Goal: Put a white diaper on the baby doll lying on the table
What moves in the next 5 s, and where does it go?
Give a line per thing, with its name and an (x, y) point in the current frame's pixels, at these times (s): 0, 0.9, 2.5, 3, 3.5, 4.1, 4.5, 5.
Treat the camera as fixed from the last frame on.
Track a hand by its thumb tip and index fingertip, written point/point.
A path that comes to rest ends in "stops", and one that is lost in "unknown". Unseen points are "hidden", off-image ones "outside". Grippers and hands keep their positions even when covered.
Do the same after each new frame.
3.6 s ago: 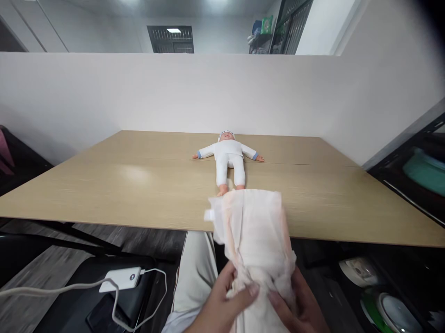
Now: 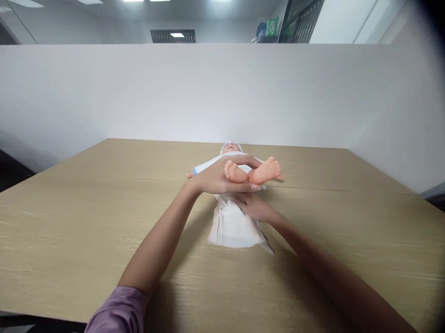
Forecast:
white diaper: (233, 205) (234, 215) (238, 207) (233, 185) (236, 214) (238, 221) stops
baby doll in white clothes: (231, 169) (232, 180) (236, 183) (233, 176) (237, 202) stops
left hand: (259, 190)/(265, 172) (213, 242)/(224, 219) (227, 201)/(229, 199) (231, 164)/(228, 170) (225, 192)/(222, 194) (261, 207)/(259, 199) (256, 205)/(256, 196) (257, 205)/(255, 195)
right hand: (235, 194)/(231, 187) (273, 230)/(254, 226) (256, 204)/(251, 206) (243, 168)/(238, 172) (255, 197)/(254, 194) (269, 213)/(276, 215) (268, 213)/(275, 215) (273, 201)/(277, 207)

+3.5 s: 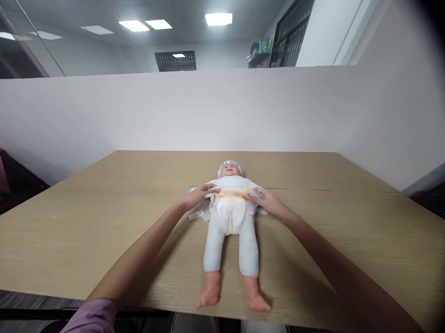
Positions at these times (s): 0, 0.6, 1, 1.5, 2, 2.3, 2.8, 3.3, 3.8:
left hand: (221, 192)/(219, 195) (252, 204)/(250, 198) (248, 203)/(248, 195) (249, 203)/(247, 195) (248, 205)/(247, 194) (250, 204)/(247, 194) (245, 197)/(247, 191) (204, 204)/(201, 203) (198, 204)/(190, 211)
right hand: (247, 197)/(247, 195) (262, 212)/(268, 213) (261, 211)/(268, 213) (263, 199)/(267, 204) (243, 195)/(246, 198) (252, 202)/(251, 198) (250, 212)/(242, 197) (250, 209)/(241, 196) (215, 201)/(224, 202)

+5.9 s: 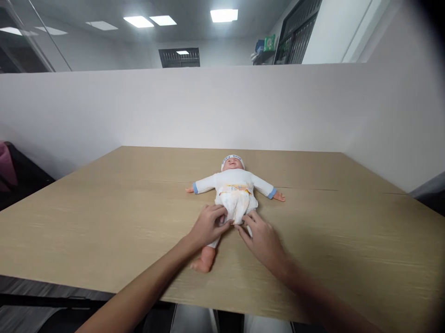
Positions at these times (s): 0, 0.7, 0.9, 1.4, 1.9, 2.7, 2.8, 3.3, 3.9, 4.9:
left hand: (232, 220)/(224, 224) (231, 220)/(225, 216) (231, 219)/(223, 212) (229, 220)/(224, 213) (228, 211)/(230, 209) (231, 213)/(233, 209) (232, 214)/(233, 210) (232, 214)/(234, 212) (229, 209)/(231, 211) (221, 202)/(231, 190)
right hand: (238, 225)/(240, 225) (239, 225)/(241, 224) (241, 222)/(246, 217) (242, 220)/(244, 223) (243, 218)/(244, 220) (241, 217)/(238, 214) (241, 217)/(238, 214) (241, 216)/(237, 211) (242, 216)/(240, 217) (255, 201)/(246, 188)

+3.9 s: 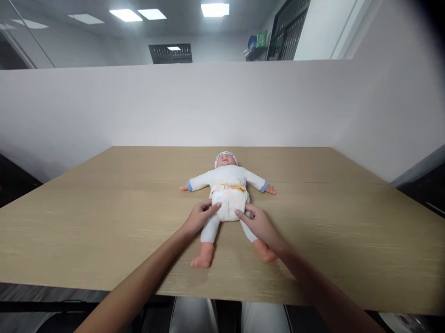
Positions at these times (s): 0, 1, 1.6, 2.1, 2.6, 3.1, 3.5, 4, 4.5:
white diaper: (229, 202) (229, 200) (230, 201) (229, 204) outside outside outside outside outside
baby doll in white clothes: (228, 190) (229, 187) (229, 188) (228, 193) (274, 304) outside outside outside outside
left hand: (223, 204)/(225, 206) (215, 198)/(224, 186) (206, 187)/(209, 173) (210, 188)/(204, 187) (213, 314)/(202, 289) outside outside outside outside
right hand: (236, 211)/(234, 211) (248, 196)/(239, 184) (255, 188)/(248, 177) (249, 188)/(250, 185) (296, 256)/(287, 240) outside outside outside outside

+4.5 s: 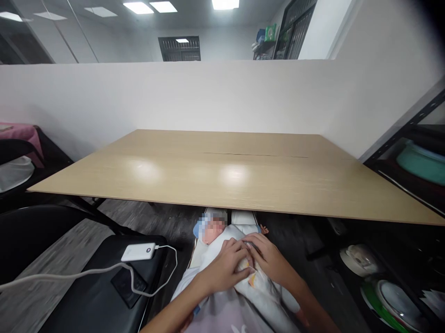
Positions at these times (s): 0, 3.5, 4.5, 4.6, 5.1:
white diaper: (257, 280) (251, 235) (252, 224) stops
baby doll in white clothes: (243, 267) (235, 275) (228, 273) (227, 272) (247, 244)
left hand: (256, 274)/(254, 266) (269, 304)/(269, 279) (267, 311)/(270, 289) (253, 315)/(256, 311) (212, 224)/(210, 205)
right hand: (250, 243)/(243, 242) (260, 225)/(257, 222) (224, 238)/(216, 227) (232, 238)/(223, 224) (265, 207)/(262, 197)

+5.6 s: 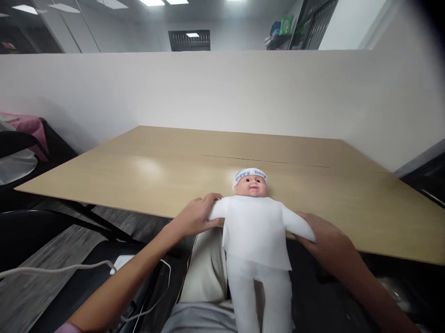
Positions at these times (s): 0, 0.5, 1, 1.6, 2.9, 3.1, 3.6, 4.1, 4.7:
white diaper: (260, 254) (260, 254) (260, 254) (260, 254) (260, 254) (260, 254) (260, 254) (261, 272) (260, 266)
baby doll in white clothes: (257, 254) (249, 214) (247, 184) (243, 154) stops
left hand: (221, 219)/(221, 200) (217, 196)/(214, 184) (212, 174)/(208, 169) (214, 152)/(211, 146) (206, 158)/(207, 149) (207, 159)/(209, 152) (243, 256)/(240, 262) unknown
right hand: (296, 230)/(292, 218) (290, 212)/(285, 204) (279, 184)/(276, 178) (269, 157)/(272, 153) (276, 165)/(282, 155) (278, 169)/(288, 159) (288, 257)/(289, 251) (267, 270)/(267, 266) (266, 274)/(276, 249)

